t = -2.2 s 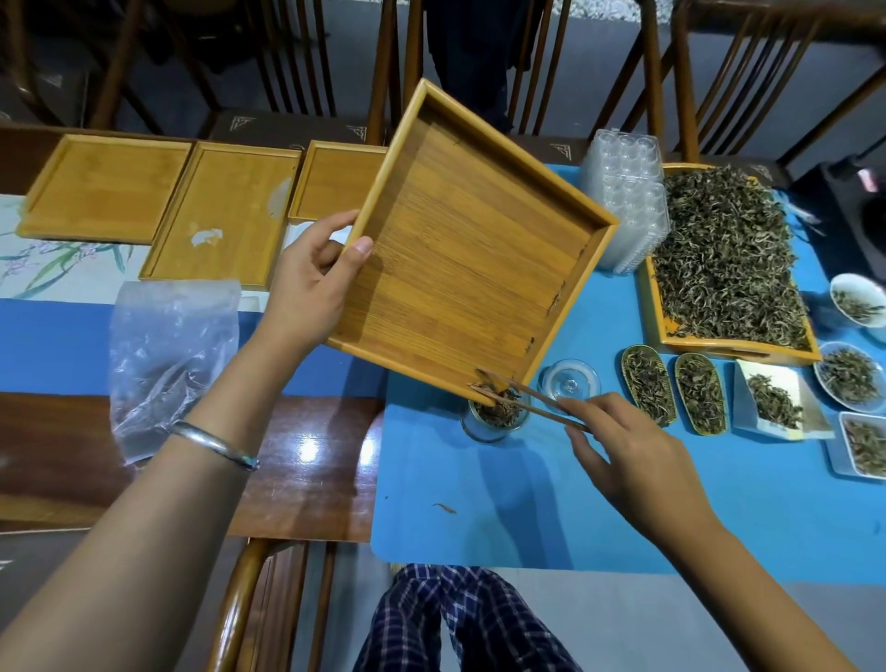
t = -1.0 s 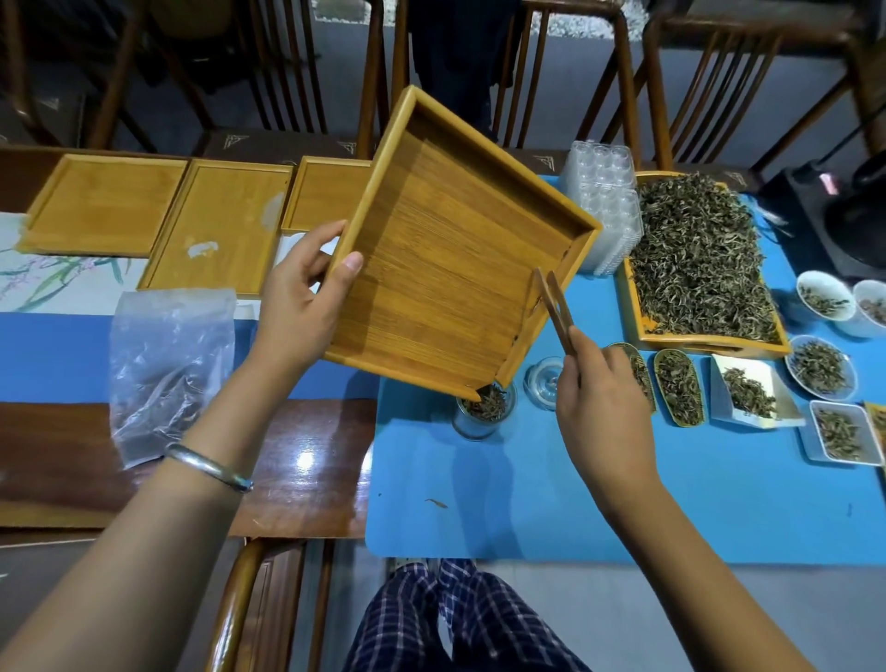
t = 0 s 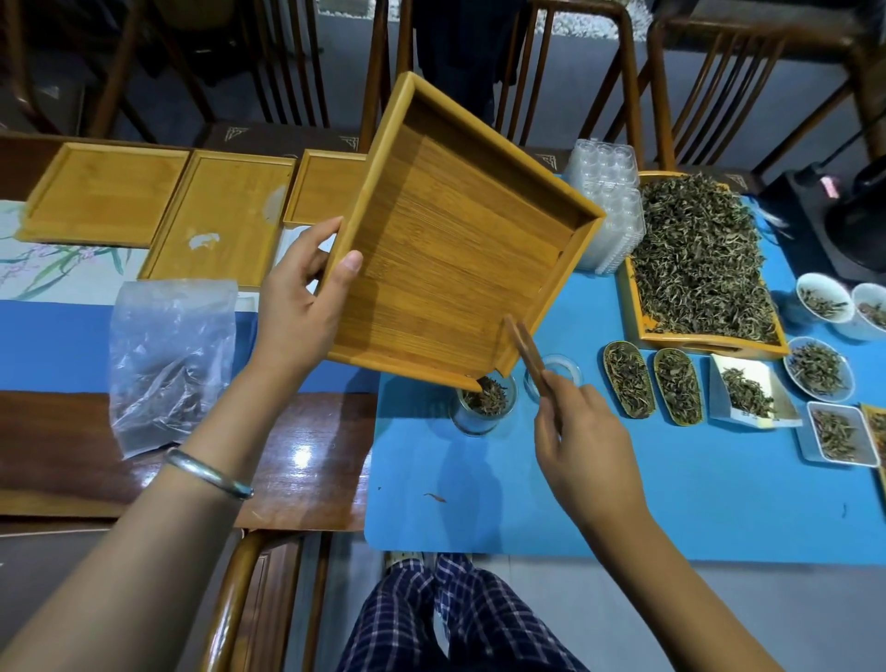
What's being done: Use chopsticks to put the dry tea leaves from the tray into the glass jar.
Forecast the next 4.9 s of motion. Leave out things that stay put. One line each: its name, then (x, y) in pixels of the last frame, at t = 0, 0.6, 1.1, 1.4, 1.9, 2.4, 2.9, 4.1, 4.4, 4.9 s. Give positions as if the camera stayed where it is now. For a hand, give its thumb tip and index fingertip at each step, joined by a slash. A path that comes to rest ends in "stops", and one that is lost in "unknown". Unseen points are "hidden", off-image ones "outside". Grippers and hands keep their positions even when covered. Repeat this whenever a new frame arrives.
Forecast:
square bamboo tray with notched corner: (457, 238) (449, 247) (435, 263) (392, 300) (280, 371) (313, 427) (330, 396) stops
wooden tea tongs (chopsticks): (532, 360) (553, 363) (576, 275) (519, 282) (385, 339) (395, 413) (402, 376) (540, 388) (529, 389) (503, 395)
left hand: (347, 249)/(343, 215) (344, 247)/(345, 220) (320, 260)/(331, 257) (278, 299)/(289, 296) (168, 379)/(188, 377) (226, 423)/(241, 416) (252, 400)/(252, 396) (489, 436)/(462, 363) (498, 428)/(479, 374) (502, 429)/(477, 376)
right hand: (544, 397)/(543, 368) (564, 415)/(554, 388) (545, 294)/(544, 323) (487, 312)/(498, 348) (363, 373)/(388, 405) (393, 440)/(405, 470) (397, 399)/(416, 430) (556, 413)/(564, 404) (543, 392)/(559, 399) (535, 436)/(539, 421)

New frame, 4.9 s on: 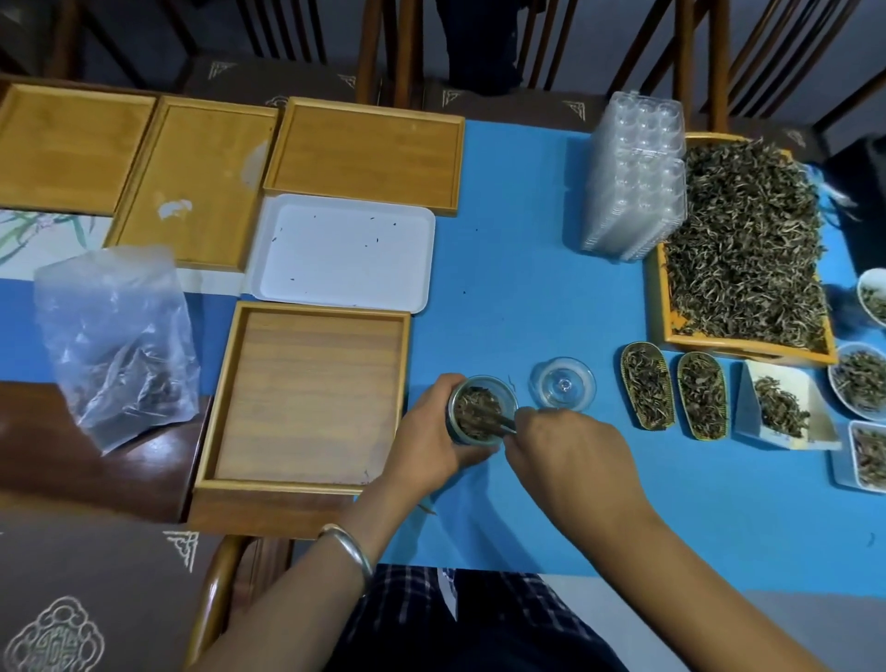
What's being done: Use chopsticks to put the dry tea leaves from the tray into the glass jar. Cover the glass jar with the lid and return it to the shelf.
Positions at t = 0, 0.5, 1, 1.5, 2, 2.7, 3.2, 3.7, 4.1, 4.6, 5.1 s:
wooden tea tongs (chopsticks): (501, 423) (496, 430) (493, 428) (493, 425) (507, 440) (501, 445) (547, 357) (414, 292) (412, 291) (422, 299) (422, 299)
glass jar: (479, 412) (480, 411) (481, 411) (481, 411) (481, 409) (480, 410) (476, 406) (452, 380) (447, 384) (461, 391) (461, 392)
left hand: (500, 450)/(475, 389) (498, 452)/(473, 388) (498, 454)/(473, 386) (496, 453)/(471, 386) (496, 455)/(473, 386) (498, 454)/(473, 386) (493, 447)/(469, 386) (471, 415)/(442, 358) (462, 417)/(436, 358) (475, 428)/(457, 369) (478, 432)/(458, 369)
right hand: (536, 470)/(541, 462) (528, 424)/(538, 430) (544, 446)/(547, 443) (524, 413)/(522, 421) (525, 416)/(534, 426) (542, 400)/(545, 415) (588, 355)/(592, 346) (447, 306)/(452, 305) (441, 313)/(449, 303) (539, 420)/(545, 350) (547, 370)/(576, 365)

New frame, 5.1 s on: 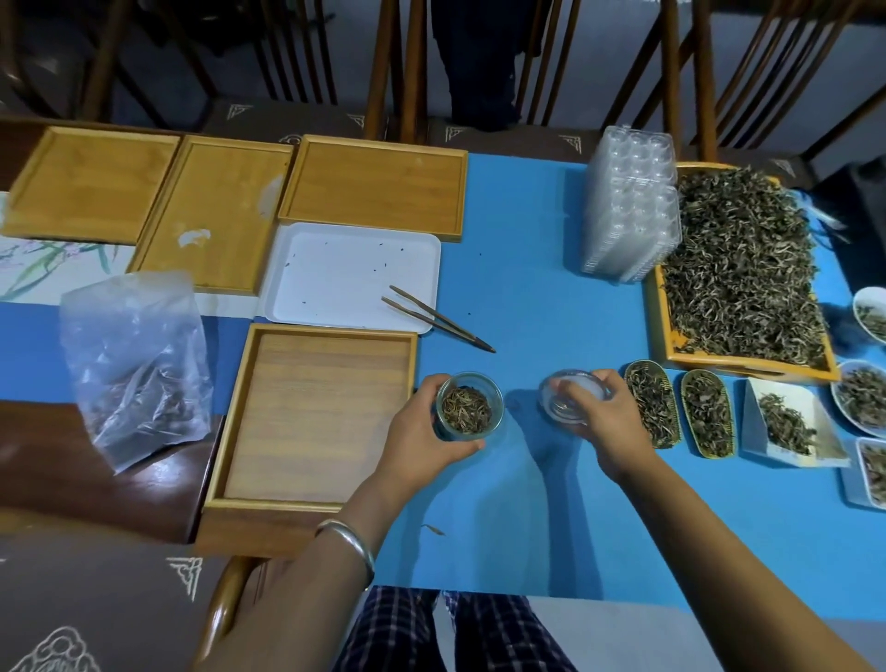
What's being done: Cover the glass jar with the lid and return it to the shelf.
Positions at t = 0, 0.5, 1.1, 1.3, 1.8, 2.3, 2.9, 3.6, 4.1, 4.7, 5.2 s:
glass jar: (468, 409) (467, 408) (457, 412) (455, 413) (445, 413) (437, 415) (464, 416) (643, 341) outside hidden hidden
glass jar lid: (570, 396) (501, 347) (462, 401) (460, 402) (453, 406) (449, 407) (468, 400) (685, 302) outside hidden hidden
left hand: (485, 448)/(465, 386) (486, 445)/(460, 385) (480, 431)/(463, 380) (471, 432)/(459, 381) (464, 443)/(454, 384) (465, 439)/(454, 377) (465, 447)/(456, 379) (617, 382)/(651, 300) outside unknown
right hand: (552, 387)/(580, 382) (500, 331)/(490, 321) (446, 424)/(447, 366) (434, 432)/(443, 368) (444, 389)/(437, 377) (442, 397)/(436, 381) (445, 451)/(461, 389) (599, 368)/(658, 314) outside unknown

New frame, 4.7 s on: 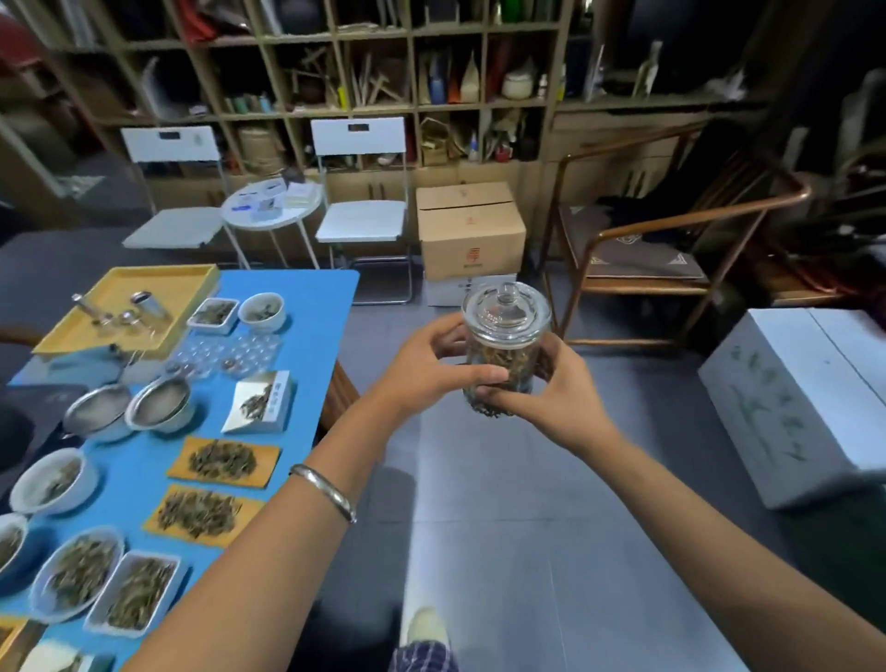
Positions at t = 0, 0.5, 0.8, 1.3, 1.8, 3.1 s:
glass jar: (503, 363) (461, 166) (462, 117) (451, 11) outside outside
glass jar lid: (505, 309) (466, 133) (466, 90) outside outside outside
left hand: (503, 374)/(498, 316) (463, 168)/(464, 142) (463, 115)/(464, 97) (452, 7)/outside outside outside
right hand: (477, 394)/(503, 334) (446, 179)/(466, 149) (450, 128)/(464, 105) (443, 21)/(451, 4) outside outside

